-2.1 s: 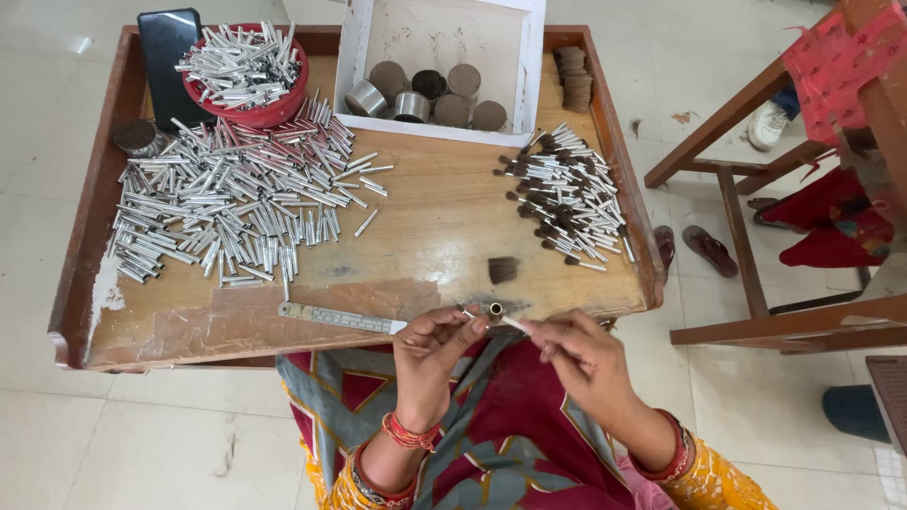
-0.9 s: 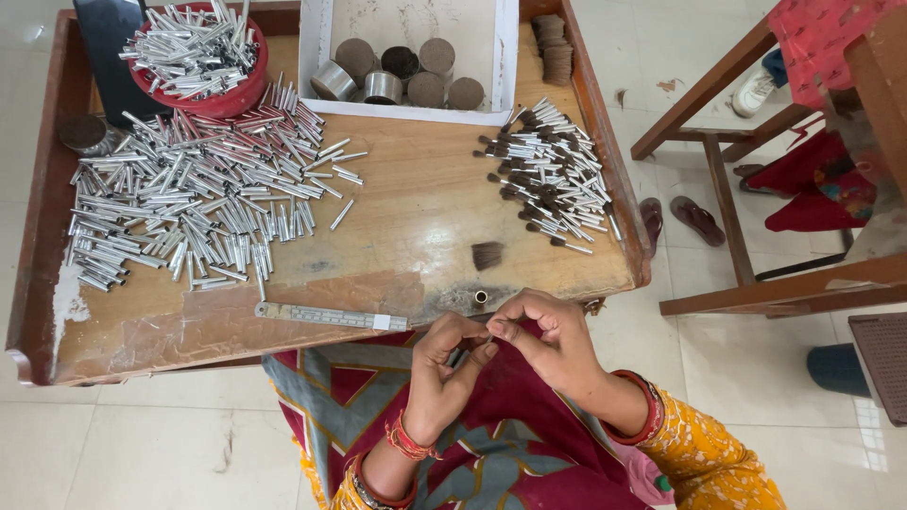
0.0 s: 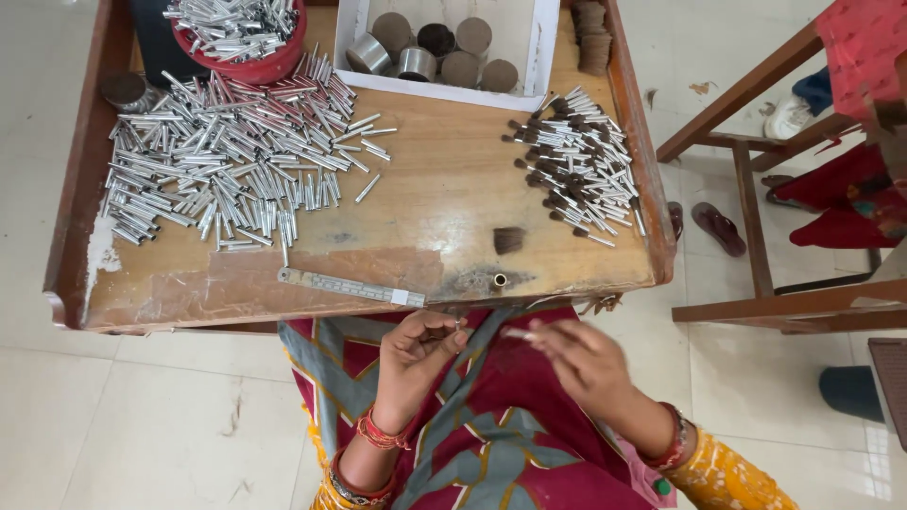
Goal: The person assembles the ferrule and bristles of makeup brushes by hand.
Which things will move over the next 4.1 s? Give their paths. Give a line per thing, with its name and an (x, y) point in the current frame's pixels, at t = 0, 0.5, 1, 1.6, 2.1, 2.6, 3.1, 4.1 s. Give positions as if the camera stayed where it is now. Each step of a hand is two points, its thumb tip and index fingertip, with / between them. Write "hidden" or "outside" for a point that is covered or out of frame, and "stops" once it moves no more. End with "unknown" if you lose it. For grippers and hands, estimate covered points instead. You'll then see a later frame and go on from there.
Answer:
thin wooden stick: (524, 334) (573, 282) stops
silver ferrule with brown bristles: (456, 324) (482, 342) (453, 315) (483, 318) (435, 307) (433, 304) (438, 326) (464, 340)
left hand: (458, 339)/(455, 325) (481, 356)/(464, 337) (411, 324)/(404, 299) (420, 309)/(402, 284) (407, 318)/(396, 284) (408, 317)/(397, 283) (438, 341)/(432, 323) (470, 356)/(464, 349)
right hand: (543, 346)/(536, 330) (489, 356)/(483, 336) (468, 327)/(456, 310) (497, 326)/(494, 313) (448, 318)/(443, 307) (451, 320)/(440, 310) (453, 337)/(459, 328) (469, 333)/(470, 333)

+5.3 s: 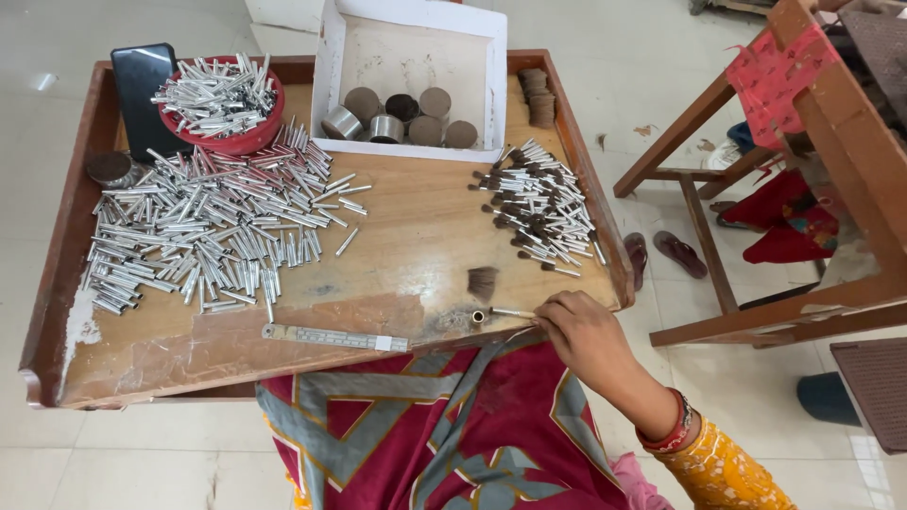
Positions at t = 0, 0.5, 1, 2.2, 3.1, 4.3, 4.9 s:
thin wooden stick: (533, 315) (544, 284) (562, 284) stops
silver ferrule with brown bristles: (503, 312) (519, 268) hidden (509, 264) stops
flat clump of brown bristles: (482, 280) (482, 280) (492, 280) (503, 309) (503, 309) (489, 287) (484, 292)
right hand: (539, 323)/(541, 312) (549, 292)/(553, 286) (499, 301)/(495, 266) (508, 327)/(496, 293) (542, 326)/(517, 319) (513, 334)/(509, 328) (513, 354)/(502, 336)

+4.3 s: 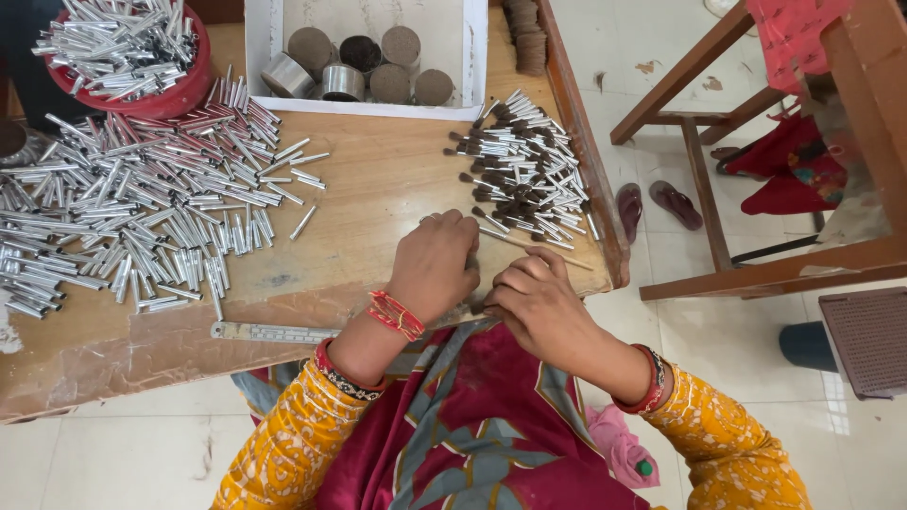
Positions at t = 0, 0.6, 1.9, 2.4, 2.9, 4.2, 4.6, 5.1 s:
small brass cup mould: (462, 299) (462, 299) (407, 291) (463, 339) (465, 351) (472, 312) (469, 313) (462, 313)
small tuft of brown bristles: (480, 306) (478, 323) (489, 338) (475, 334) (470, 350) hidden hidden hidden
left hand: (469, 269)/(468, 250) (444, 330)/(429, 320) (416, 312)/(396, 294) (454, 350)/(450, 330) (452, 359)/(450, 340) (314, 237)/(302, 225) (305, 237)/(300, 232) (387, 302)/(374, 280)
right hand: (497, 316)/(493, 311) (497, 338)/(486, 319) (502, 341)/(497, 333) (492, 334)/(481, 326) (480, 360)/(472, 337) (473, 322)/(465, 303) (468, 324)/(460, 303) (465, 327)/(458, 305)

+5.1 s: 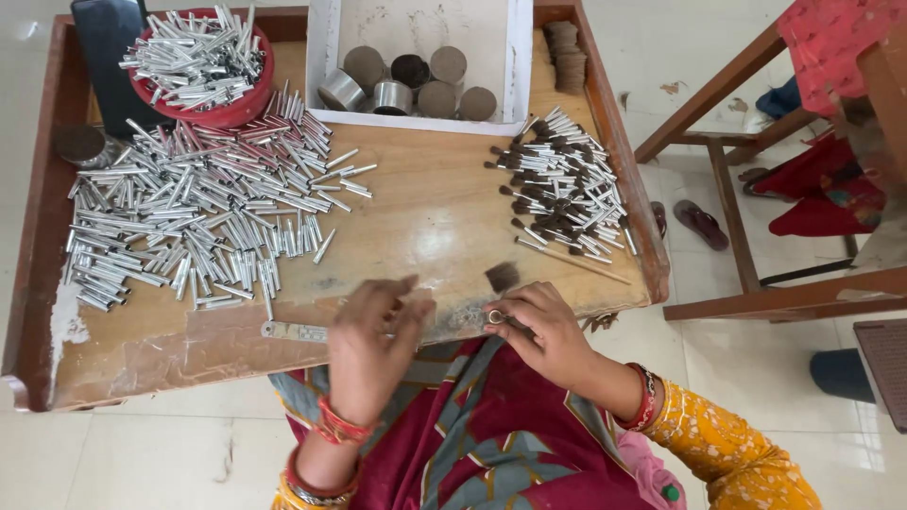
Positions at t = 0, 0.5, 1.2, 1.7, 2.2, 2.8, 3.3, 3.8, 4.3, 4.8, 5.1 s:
small tuft of brown bristles: hidden hidden hidden (497, 307) (499, 357) (506, 363) (503, 382) (509, 369) (511, 364) (505, 362) (511, 374)
silver ferrule tube: hidden hidden hidden hidden hidden hidden hidden hidden hidden (460, 334) (497, 372)
silver ferrule tube: hidden hidden hidden hidden (488, 373) (490, 370) (486, 382) (426, 317) (370, 256) stops
left hand: (425, 304)/(414, 282) (502, 332)/(481, 313) (483, 329)/(481, 312) (493, 336)/(477, 315) (490, 369)/(509, 365) (482, 372)/(488, 372) (491, 383)/(491, 378) (428, 317)/(427, 311) (321, 239)/(313, 241) (465, 351)/(465, 319) (484, 363)/(482, 353)
right hand: (496, 331)/(491, 309) (509, 334)/(495, 307) (497, 330)/(487, 304) (507, 314)/(500, 308) (519, 364)/(509, 353) (533, 361)/(522, 353) (508, 394)/(496, 368) (528, 376)/(514, 366) (527, 374)/(517, 360) (525, 367)/(516, 354) (534, 376)/(524, 364)

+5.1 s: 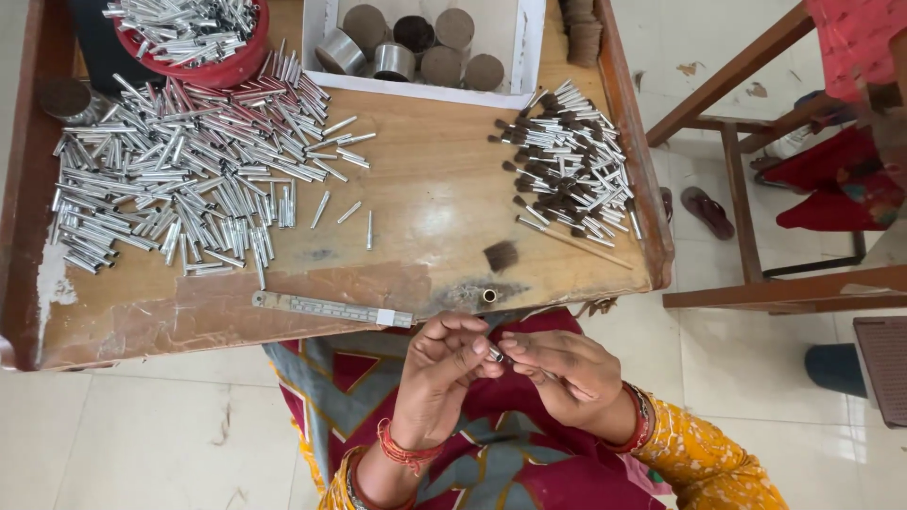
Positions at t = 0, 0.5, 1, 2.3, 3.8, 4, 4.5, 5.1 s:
thin wooden stick: (585, 248) (585, 248) (585, 248) (585, 248) (510, 327) (501, 327) (563, 265) (599, 240)
silver ferrule tube: (492, 354) (498, 363) (491, 346) (498, 352) (447, 308) (453, 309) (448, 295) (482, 321)
left hand: (478, 344)/(477, 334) (484, 351)/(482, 347) (476, 342)/(473, 335) (485, 352)/(482, 345) (442, 311)/(440, 304) (451, 315)/(448, 306) (450, 316)/(444, 301) (493, 339)/(485, 324)
right hand: (529, 360)/(519, 347) (518, 365)/(514, 352) (516, 360)/(503, 336) (517, 366)/(510, 341) (530, 343)/(514, 326) (531, 345)/(512, 326) (571, 275)/(560, 259) (498, 328)/(496, 318)

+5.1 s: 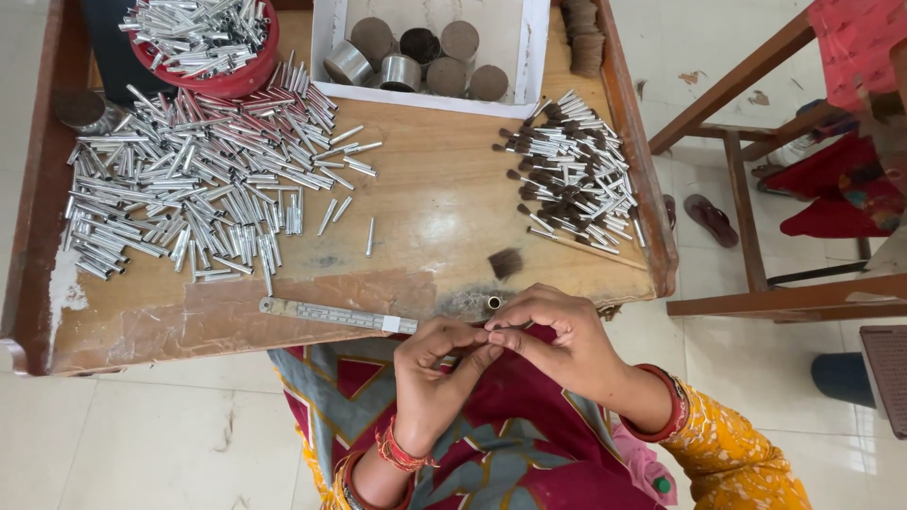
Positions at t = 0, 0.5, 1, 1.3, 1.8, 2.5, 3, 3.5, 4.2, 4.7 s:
flat clump of brown bristles: (505, 262) (505, 262) (505, 262) (505, 262) (505, 262) (505, 262) (518, 270) (523, 275) (506, 252) (500, 250)
silver ferrule tube: (485, 330) (490, 338) (477, 349) (449, 336) (430, 332) (582, 193) hidden hidden hidden hidden
left hand: (495, 348)/(488, 333) (499, 354)/(492, 339) (432, 368)/(434, 353) (393, 347)/(389, 317) (390, 347)/(390, 318) (444, 286)/(439, 268) (509, 261)/(516, 252) (520, 276)/(520, 256) (504, 256)/(507, 236) (444, 301)/(430, 291)
right hand: (500, 337)/(499, 327) (503, 337)/(504, 331) (487, 360)/(483, 345) (467, 350)/(452, 330) (453, 349)/(435, 332) (596, 204)/(592, 189) (559, 295)/(533, 281) (539, 299)/(534, 286) (538, 310)/(530, 301) (541, 325)/(525, 300)

